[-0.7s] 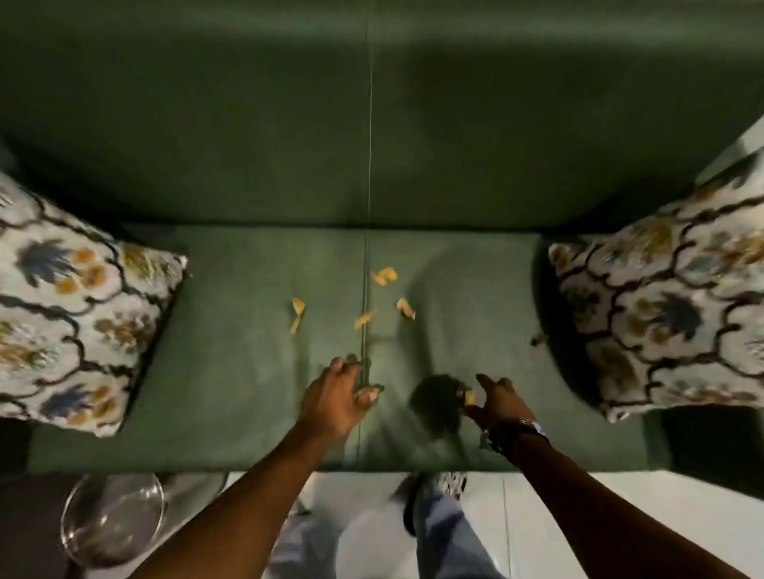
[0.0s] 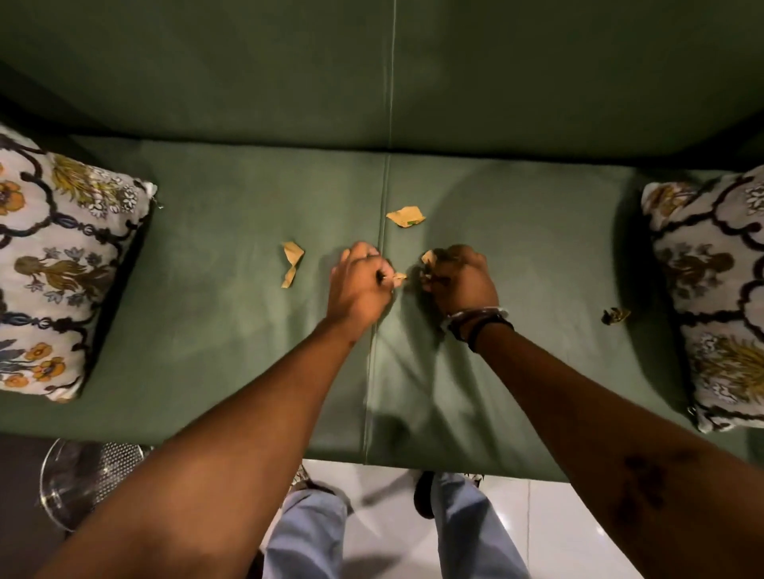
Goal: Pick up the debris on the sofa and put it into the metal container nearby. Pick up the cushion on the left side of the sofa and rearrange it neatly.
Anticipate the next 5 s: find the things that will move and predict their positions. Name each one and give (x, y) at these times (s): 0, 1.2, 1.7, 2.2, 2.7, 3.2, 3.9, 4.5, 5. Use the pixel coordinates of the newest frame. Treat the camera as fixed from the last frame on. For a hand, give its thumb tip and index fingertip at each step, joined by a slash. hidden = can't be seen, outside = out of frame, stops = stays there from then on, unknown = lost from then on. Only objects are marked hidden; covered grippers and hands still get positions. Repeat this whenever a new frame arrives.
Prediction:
twisted yellow paper scrap: (291, 261) (291, 261) (291, 264) (291, 267) (206, 342) hidden hidden hidden hidden
floral patterned cushion: (50, 263) (50, 263) (50, 263) (50, 263) (50, 263) (50, 263) (9, 202) (82, 48) (268, 167)
floral patterned cushion: (719, 298) (719, 298) (719, 298) (719, 298) hidden hidden hidden hidden outside
left hand: (396, 280)/(390, 284) (108, 455)/(104, 450) (332, 251)/(311, 248) (299, 281)/(285, 254) (203, 353)/(191, 335) (24, 506)/(27, 491) outside outside (703, 188)/(652, 147)
right hand: (430, 276)/(432, 266) (199, 442)/(199, 437) (619, 350)/(608, 311) (483, 270)/(491, 230) (386, 236)/(395, 242) (53, 487)/(66, 470) outside (118, 105)/(184, 62) (759, 355)/outside

